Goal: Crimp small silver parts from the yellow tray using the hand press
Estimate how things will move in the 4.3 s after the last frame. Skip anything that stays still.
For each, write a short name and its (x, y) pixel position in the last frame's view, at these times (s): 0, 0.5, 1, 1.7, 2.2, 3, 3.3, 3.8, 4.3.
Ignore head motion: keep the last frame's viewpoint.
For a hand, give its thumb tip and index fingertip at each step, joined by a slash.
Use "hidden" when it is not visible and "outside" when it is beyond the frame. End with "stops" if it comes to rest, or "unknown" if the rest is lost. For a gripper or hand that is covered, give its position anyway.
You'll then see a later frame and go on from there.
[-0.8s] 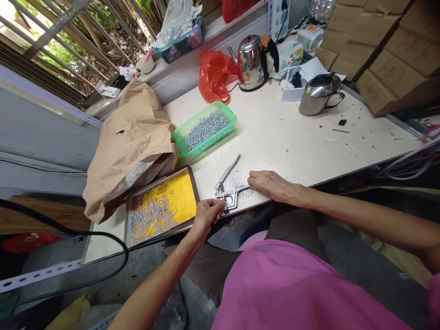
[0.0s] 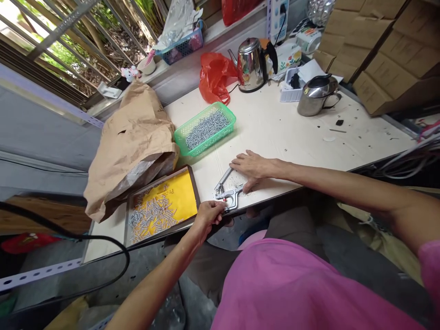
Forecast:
silver hand press pliers: (230, 191) (237, 186) (240, 187) (227, 194) (222, 199) (227, 196) (232, 191) stops
small silver part: hidden hidden hidden hidden hidden (211, 207) (224, 201) stops
left hand: (230, 201)/(224, 210) (238, 195)/(235, 180) (240, 190)/(240, 186) (260, 209)/(258, 192) (183, 218)/(186, 214) (206, 204)/(208, 206) (226, 199)/(223, 207) (232, 201)/(225, 210) (232, 201)/(225, 210)
right hand: (244, 192)/(232, 170) (246, 191)/(237, 175) (246, 187)/(248, 186) (236, 169)/(235, 165) (212, 204)/(216, 205) (245, 197)/(245, 195) (248, 188)/(250, 190) (249, 188)/(252, 190) (248, 193)/(234, 170)

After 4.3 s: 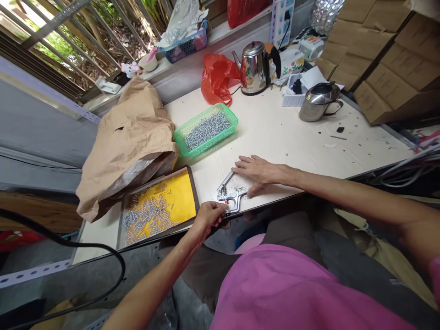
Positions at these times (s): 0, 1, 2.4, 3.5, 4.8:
silver hand press pliers: (232, 193) (241, 185) (221, 204) (230, 194) (233, 192)
left hand: (232, 204)/(225, 213) (243, 191)/(241, 182) (169, 213)/(171, 212) (223, 203)/(220, 210) (230, 202)/(228, 194)
right hand: (248, 196)/(234, 172) (247, 188)/(247, 181) (201, 193)/(201, 196) (244, 194)/(246, 197) (244, 196)/(234, 182)

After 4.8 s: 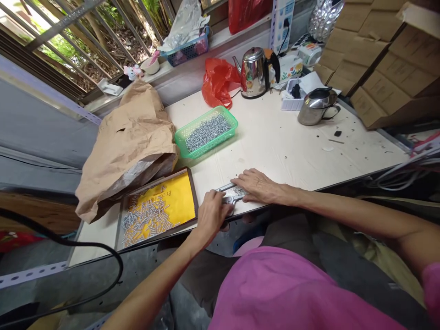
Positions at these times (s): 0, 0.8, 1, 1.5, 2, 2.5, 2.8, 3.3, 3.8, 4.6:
silver hand press pliers: (232, 193) (239, 188) (225, 193) (220, 203) (218, 204) (218, 204) (226, 199) stops
left hand: (230, 204)/(228, 196) (242, 194)/(239, 185) (247, 204)/(248, 191) (259, 227)/(259, 212) (163, 214)/(168, 212) (173, 208)/(175, 210) (217, 204)/(215, 209) (224, 204)/(220, 213) (226, 208)/(221, 216) (222, 206)/(219, 207)
right hand: (243, 198)/(234, 184) (245, 192)/(244, 183) (244, 184)/(244, 178) (218, 204)/(219, 204) (200, 189)/(201, 192) (216, 183)/(215, 180) (240, 201)/(241, 199) (242, 196)/(243, 196) (237, 190)/(236, 185) (241, 198)/(241, 185)

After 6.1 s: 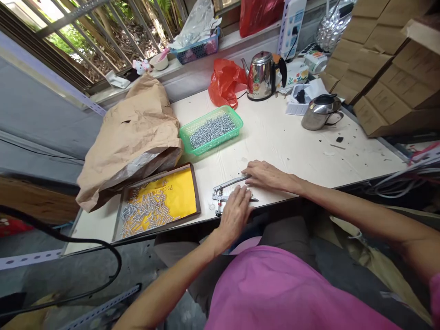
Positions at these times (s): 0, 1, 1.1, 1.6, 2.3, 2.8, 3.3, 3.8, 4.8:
silver hand press pliers: (227, 193) (219, 205) (219, 205) (219, 205) (230, 192) (231, 192) (231, 192) (232, 191) (241, 184)
left hand: (253, 207)/(253, 192) (171, 204)/(177, 201) (160, 201)/(166, 198) (167, 201)/(169, 204) (226, 201)/(224, 206) (228, 202)/(225, 207) (229, 205)/(224, 211) (230, 203)/(223, 212) (243, 193)/(241, 179)
right hand: (245, 182)/(243, 177) (201, 182)/(201, 184) (200, 156)/(198, 156) (229, 190)/(227, 188) (242, 190)/(245, 192) (243, 189)/(245, 192) (243, 195)/(236, 176) (244, 194)/(239, 176) (246, 190)/(245, 181)

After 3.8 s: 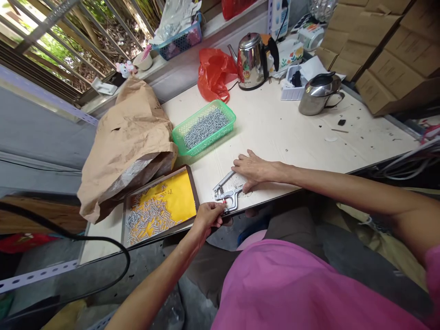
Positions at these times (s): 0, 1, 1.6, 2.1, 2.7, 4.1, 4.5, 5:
silver hand press pliers: (230, 192) (238, 183) (238, 185) (228, 187) (223, 199) (225, 197) (228, 193) (229, 192)
small silver part: hidden hidden hidden hidden hidden (186, 197) (222, 204) (224, 203)
left hand: (230, 203)/(224, 212) (243, 190)/(239, 176) (244, 186)/(240, 186) (246, 196)/(244, 182) (268, 214)/(261, 194) (186, 195)/(187, 195) (225, 203)/(222, 208) (228, 205)/(222, 213)
right hand: (244, 192)/(237, 174) (246, 188)/(243, 178) (243, 185)/(245, 183) (242, 181)/(243, 174) (226, 191)/(227, 191) (246, 197)/(245, 197) (249, 192)/(250, 192) (248, 191)/(250, 192)

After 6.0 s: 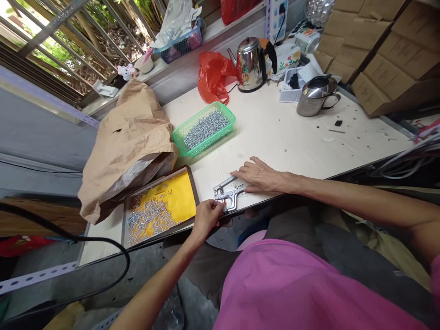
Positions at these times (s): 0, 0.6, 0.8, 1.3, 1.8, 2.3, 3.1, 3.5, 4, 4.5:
silver hand press pliers: (229, 192) (241, 185) (241, 186) (242, 185) (227, 194) (222, 202) (224, 197) (228, 193) stops
left hand: (225, 203)/(223, 210) (242, 194)/(240, 175) (244, 193)/(241, 180) (244, 193)/(241, 180) (264, 212)/(258, 192) (197, 217)/(202, 210) (166, 188)/(168, 190) (218, 199)/(220, 203) (224, 201)/(224, 207) (227, 202)/(222, 211)
right hand: (245, 188)/(233, 176) (251, 191)/(244, 175) (250, 189)/(246, 181) (247, 187)/(245, 179) (234, 173)/(233, 170) (210, 203)/(212, 204) (234, 195)/(233, 193) (244, 189)/(247, 192) stops

